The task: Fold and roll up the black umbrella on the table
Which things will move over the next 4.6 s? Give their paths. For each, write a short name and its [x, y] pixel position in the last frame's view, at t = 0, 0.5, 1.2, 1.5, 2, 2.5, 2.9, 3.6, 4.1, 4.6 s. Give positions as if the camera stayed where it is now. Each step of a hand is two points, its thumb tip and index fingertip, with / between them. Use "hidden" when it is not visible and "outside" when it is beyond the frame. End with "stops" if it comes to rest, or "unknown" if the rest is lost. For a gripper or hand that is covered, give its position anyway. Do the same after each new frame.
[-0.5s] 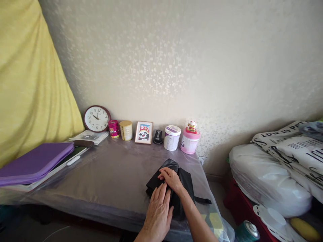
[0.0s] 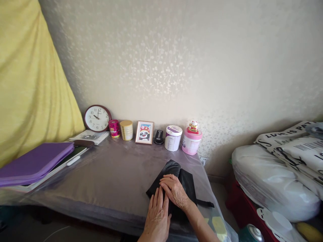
left hand: [164, 214]/[167, 192] [164, 214]/[167, 191] [166, 208]/[166, 191] [164, 208]/[166, 190] [168, 210]/[165, 190] [159, 225]/[165, 190] [158, 225]/[165, 191] [160, 227]/[164, 193] [160, 218]/[160, 198] [168, 213]/[172, 192]
right hand: [163, 184]/[158, 185] [167, 165]/[164, 169] [195, 177]/[193, 175] [194, 185]/[192, 185] [191, 184]/[190, 187] [192, 179]/[190, 185] [189, 178]/[191, 187] [173, 167]/[172, 168] [164, 170]/[166, 167] [161, 173]/[158, 176]

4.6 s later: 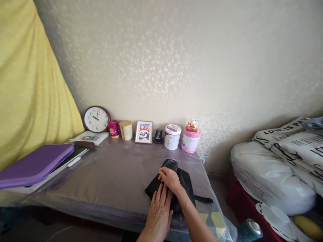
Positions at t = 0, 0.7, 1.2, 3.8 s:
left hand: [169, 209]/[172, 189] [161, 220]/[167, 188] [159, 218]/[165, 186] [163, 201]/[158, 180]
right hand: [161, 171]/[158, 174] [166, 165]/[162, 166] [174, 161]/[171, 160] unknown

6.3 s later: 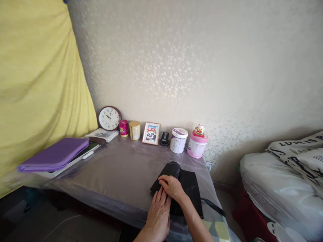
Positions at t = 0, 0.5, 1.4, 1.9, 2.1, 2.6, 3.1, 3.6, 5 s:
left hand: [168, 216]/[171, 192] [167, 218]/[171, 190] [164, 224]/[170, 190] [164, 222]/[171, 190] [162, 223]/[171, 190] [162, 223]/[171, 190] [161, 222]/[170, 190] [160, 222]/[170, 190] [168, 223]/[168, 195]
right hand: [162, 180]/[157, 180] [169, 183]/[164, 181] [175, 162]/[174, 161] [197, 182]/[196, 183] [195, 185]/[195, 186] [194, 189]/[195, 191] [195, 188]/[194, 193] [194, 183]/[194, 191] [170, 167]/[169, 169]

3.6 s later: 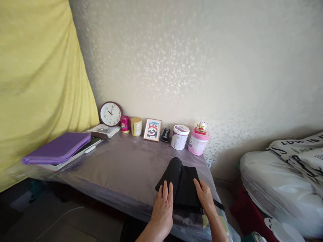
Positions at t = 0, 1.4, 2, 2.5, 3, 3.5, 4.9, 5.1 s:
left hand: [162, 215]/[171, 185] [168, 216]/[169, 190] [164, 207]/[164, 190] [171, 204]/[175, 187] [166, 205]/[174, 183] [167, 208]/[171, 184] [165, 209]/[171, 184] [165, 207]/[171, 184]
right hand: [195, 179]/[195, 186] [171, 163]/[170, 165] [166, 164]/[164, 167] [161, 172]/[159, 179] [169, 177]/[163, 175] [169, 164]/[166, 166] [197, 173]/[196, 171] [203, 181]/[200, 179]

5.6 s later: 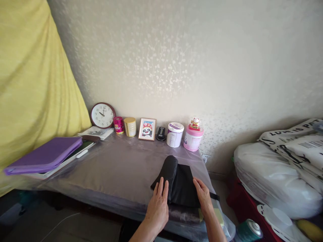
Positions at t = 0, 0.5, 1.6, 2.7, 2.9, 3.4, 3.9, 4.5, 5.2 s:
left hand: [162, 205]/[167, 182] [162, 206]/[167, 182] [163, 207]/[167, 181] [161, 206]/[166, 186] [161, 206]/[166, 188] [162, 203]/[163, 185] [163, 197]/[166, 189] [171, 198]/[172, 181] [166, 200]/[169, 182]
right hand: [194, 179]/[191, 178] [191, 178]/[189, 178] [188, 173]/[189, 180] [170, 159]/[169, 160] [167, 161]/[168, 160] [163, 163]/[163, 162] [161, 164]/[160, 171] [159, 168]/[157, 174] [166, 176]/[160, 175]

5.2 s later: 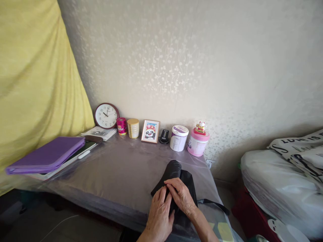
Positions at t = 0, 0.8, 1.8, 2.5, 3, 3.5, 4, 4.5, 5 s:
left hand: [169, 210]/[173, 190] [168, 210]/[170, 193] [171, 212]/[170, 192] [168, 210]/[170, 193] [168, 209]/[171, 194] [167, 214]/[170, 197] [166, 215]/[170, 195] [166, 214]/[167, 194] [166, 216]/[170, 192]
right hand: [170, 184]/[164, 182] [169, 165]/[166, 167] [186, 166]/[184, 163] [197, 181]/[193, 182] [186, 184]/[186, 179] [172, 176]/[173, 170] [166, 177]/[168, 171] [165, 177]/[167, 171] [162, 180]/[165, 170]

